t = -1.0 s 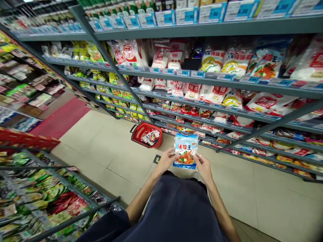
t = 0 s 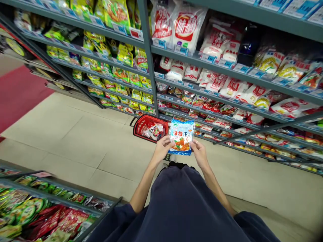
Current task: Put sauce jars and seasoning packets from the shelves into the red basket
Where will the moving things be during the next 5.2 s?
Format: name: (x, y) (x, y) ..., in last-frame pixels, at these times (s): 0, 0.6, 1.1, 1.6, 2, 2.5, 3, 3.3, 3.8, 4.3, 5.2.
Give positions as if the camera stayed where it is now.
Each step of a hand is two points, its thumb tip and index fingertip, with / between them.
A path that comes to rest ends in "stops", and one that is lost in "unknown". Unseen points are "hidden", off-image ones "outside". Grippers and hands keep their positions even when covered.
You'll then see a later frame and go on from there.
blue and white seasoning packet: (181, 137) (165, 136) (133, 135) (123, 141) (142, 148) (182, 182) (196, 200) (192, 208) (192, 214) (194, 217) (192, 213)
left hand: (177, 143)/(175, 138) (158, 130)/(158, 133) (122, 137)/(130, 139) (114, 144)/(117, 147) (130, 153)/(132, 150) (173, 189)/(169, 183) (188, 210)/(181, 202) (185, 221)/(178, 213) (189, 230)/(187, 213) (190, 230)/(188, 213) (189, 227)/(187, 212)
right hand: (191, 142)/(188, 140) (172, 136)/(171, 135) (136, 137)/(140, 136) (124, 143)/(128, 140) (145, 153)/(148, 149) (190, 191)/(187, 183) (205, 208)/(199, 198) (202, 217)/(197, 203) (202, 223)/(197, 208) (205, 227)/(199, 212) (203, 223)/(197, 209)

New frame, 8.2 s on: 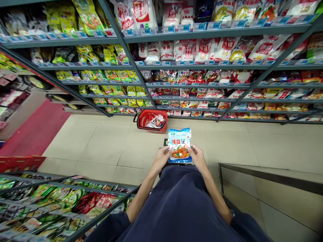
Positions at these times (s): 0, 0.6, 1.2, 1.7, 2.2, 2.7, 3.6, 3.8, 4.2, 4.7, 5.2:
blue and white seasoning packet: (180, 146) (179, 146) (178, 147) (182, 147) (185, 147) (200, 139) (258, 76) (276, 46) (286, 0) (275, 5) (274, 8)
left hand: (176, 149)/(177, 147) (175, 150)/(176, 148) (175, 149)/(176, 147) (179, 149)/(179, 148) (183, 148)/(181, 147) (197, 143)/(194, 140) (256, 75)/(249, 79) (276, 47)/(268, 49) (281, 6)/outside (270, 10)/(266, 12) (270, 9)/(263, 14)
right hand: (188, 147)/(185, 145) (187, 148)/(184, 146) (187, 147)/(184, 145) (191, 147)/(186, 144) (195, 147)/(190, 144) (209, 145)/(205, 139) (268, 82)/(263, 80) (280, 57)/(281, 49) (293, 4)/outside (278, 11)/(279, 8) (280, 6)/(282, 3)

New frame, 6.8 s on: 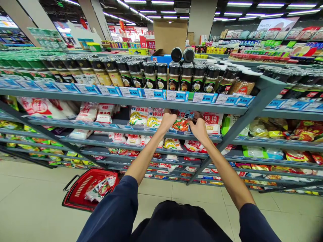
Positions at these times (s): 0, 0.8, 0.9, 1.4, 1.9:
left hand: (175, 117)/(175, 114) (173, 125)/(175, 121) (171, 126)/(174, 123) (166, 129)/(166, 130) (169, 125)/(171, 122)
right hand: (189, 119)/(189, 114) (184, 128)/(187, 114) (184, 128)/(187, 116) (176, 131)/(175, 130) (185, 125)/(185, 120)

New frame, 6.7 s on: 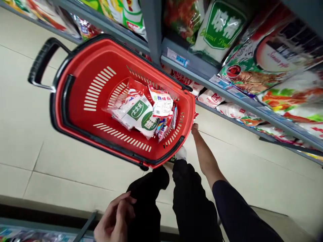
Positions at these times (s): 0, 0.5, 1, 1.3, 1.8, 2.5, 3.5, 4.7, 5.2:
left hand: (124, 199)/(127, 194) (139, 216)/(145, 203) unknown

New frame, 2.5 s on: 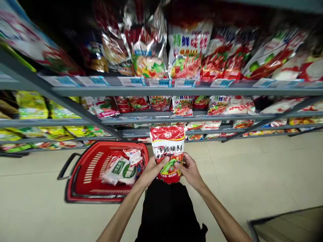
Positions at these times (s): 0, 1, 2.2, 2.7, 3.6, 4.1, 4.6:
red and white seasoning pouch: (169, 153) (168, 148) (166, 153) (166, 154) (179, 151) (198, 131) (204, 102)
left hand: (168, 157)/(169, 154) (164, 159)/(161, 144) (162, 163)/(158, 149) (161, 165)/(160, 155) (175, 160)/(172, 150) (197, 143)/(192, 129) (202, 106)/(198, 98)
right hand: (175, 162)/(176, 155) (176, 156)/(175, 148) (174, 161)/(173, 152) (173, 161)/(172, 153) (187, 161)/(186, 152) (200, 144)/(206, 128) (207, 105)/(213, 96)

